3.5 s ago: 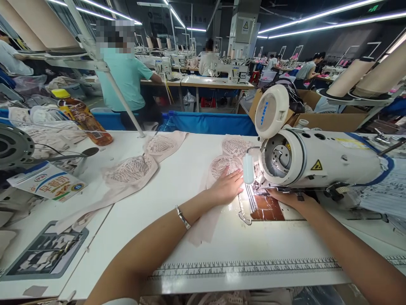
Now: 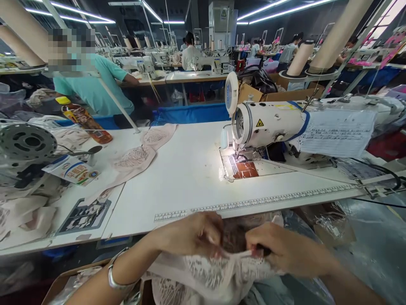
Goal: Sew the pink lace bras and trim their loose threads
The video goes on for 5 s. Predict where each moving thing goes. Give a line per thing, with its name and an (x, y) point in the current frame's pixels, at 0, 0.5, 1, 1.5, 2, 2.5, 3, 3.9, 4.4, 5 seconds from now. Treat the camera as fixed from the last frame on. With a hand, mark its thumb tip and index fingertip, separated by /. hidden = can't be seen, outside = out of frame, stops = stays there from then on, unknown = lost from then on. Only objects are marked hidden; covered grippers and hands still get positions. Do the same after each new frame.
pink lace bra: (225, 269) (237, 261) (237, 266) (232, 266) (234, 267) (235, 266) (236, 265) (238, 238) stops
black thread snips: (263, 250) (272, 212) (272, 214) (268, 221) (258, 233) (260, 232) (262, 233) (275, 270) (273, 277) (273, 249)
left hand: (228, 259)/(214, 263) (218, 219)/(205, 227) (216, 221)/(203, 229) (223, 225)/(205, 233) (225, 226)/(207, 232) (223, 223)/(206, 231) (222, 222)/(205, 230) (229, 239)/(224, 252) (228, 234)/(217, 256) (228, 235)/(219, 256)
right hand: (264, 250)/(264, 259) (260, 209)/(270, 230) (260, 213)/(271, 233) (252, 222)/(251, 237) (239, 249)/(247, 257) (242, 246)/(247, 256) (245, 242)/(247, 256) (261, 232)/(251, 238) (259, 237)/(264, 258) (261, 237)/(266, 259)

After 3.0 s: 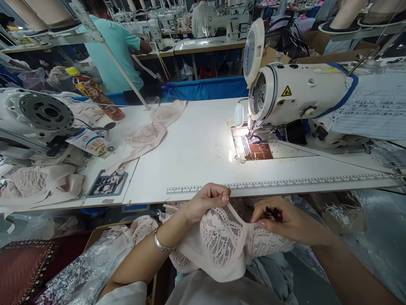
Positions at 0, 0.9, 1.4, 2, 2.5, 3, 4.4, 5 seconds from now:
pink lace bra: (245, 239) (248, 215) (248, 214) (249, 213) (251, 231) (251, 232) (226, 205) (228, 171)
black thread snips: (273, 213) (285, 248) (280, 253) (285, 229) (288, 210) (286, 211) (345, 220) (285, 200)
left hand: (232, 199)/(215, 205) (239, 215)/(233, 227) (238, 211)/(226, 229) (238, 212)/(228, 229) (239, 192)/(217, 201) (239, 191)/(219, 198) (168, 183)/(169, 187) (173, 185)/(182, 182)
right hand: (255, 220)/(255, 232) (272, 212)/(261, 217) (269, 216)/(273, 236) (272, 217)/(275, 236) (264, 216)/(263, 224) (264, 223)/(263, 229) (309, 210)/(298, 207) (301, 190)/(273, 186)

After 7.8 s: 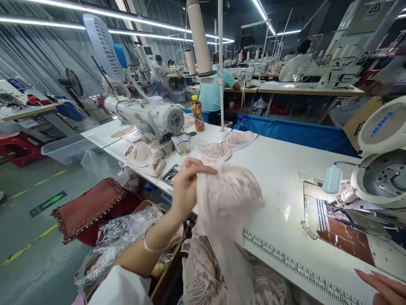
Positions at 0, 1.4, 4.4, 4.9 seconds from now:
pink lace bra: (227, 203) (205, 174) stops
pink lace bra: (226, 145) (309, 228) hidden (284, 187)
left hand: (208, 172)/(215, 172) (276, 180)/(283, 176) unknown

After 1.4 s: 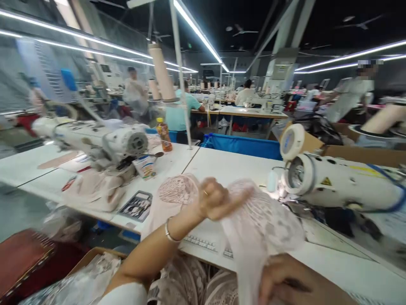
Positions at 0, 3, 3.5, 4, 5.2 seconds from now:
pink lace bra: (260, 225) hidden (245, 194) (281, 255) (294, 256)
black thread snips: hidden hidden (255, 241) (285, 246) (291, 222)

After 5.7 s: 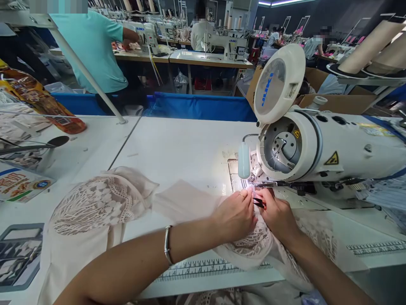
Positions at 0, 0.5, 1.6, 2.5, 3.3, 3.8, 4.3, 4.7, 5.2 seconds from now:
pink lace bra: (270, 236) (270, 236) (270, 239) (266, 230) (258, 216) (257, 215) (257, 214) (257, 212) (260, 216)
black thread snips: (259, 202) (258, 204) (261, 202) (276, 224) (266, 207) (267, 206) (268, 204) (273, 204) (280, 219)
left hand: (260, 217)/(253, 198) (258, 216)/(253, 193) (252, 214)/(251, 201) (254, 222)/(252, 214) (257, 216)/(242, 212) (258, 222)/(245, 207) (259, 223)/(249, 200) (259, 221)/(246, 202) (257, 216)/(248, 204)
right hand: (262, 198)/(255, 196) (266, 201)/(252, 190) (268, 202)/(252, 192) (274, 217)/(274, 223) (274, 207)/(253, 188) (273, 205)/(252, 190) (273, 203)/(251, 191) (271, 199)/(262, 192) (288, 212)/(260, 202)

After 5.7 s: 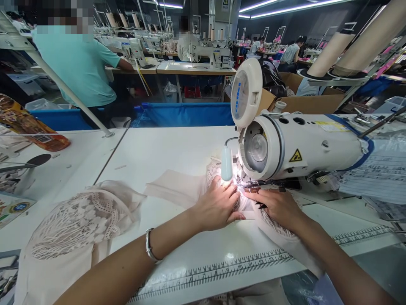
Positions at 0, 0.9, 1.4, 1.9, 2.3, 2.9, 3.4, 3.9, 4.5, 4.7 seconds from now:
pink lace bra: (249, 210) (243, 198) (240, 194) (239, 192) (241, 190) (242, 192) (242, 194) (239, 196) (235, 198) (234, 198)
black thread snips: (261, 205) (260, 205) (259, 205) (258, 201) (257, 189) (260, 188) (259, 202) (257, 201) (257, 201) (258, 206)
left hand: (247, 217)/(237, 199) (232, 203)/(236, 201) (229, 195)/(233, 197) (229, 188)/(234, 194) (250, 219)/(236, 203) (246, 215)/(241, 193) (244, 214)/(241, 194) (230, 196)/(239, 192) (239, 206)/(243, 207) (243, 206)/(241, 211)
right hand: (270, 201)/(245, 194) (270, 201)/(245, 190) (270, 203)/(244, 191) (262, 199)/(248, 192) (254, 190)/(251, 187) (256, 187)/(255, 182) (269, 198)/(243, 189) (263, 199)/(242, 190) (264, 200)/(243, 191) (262, 197)/(247, 198)

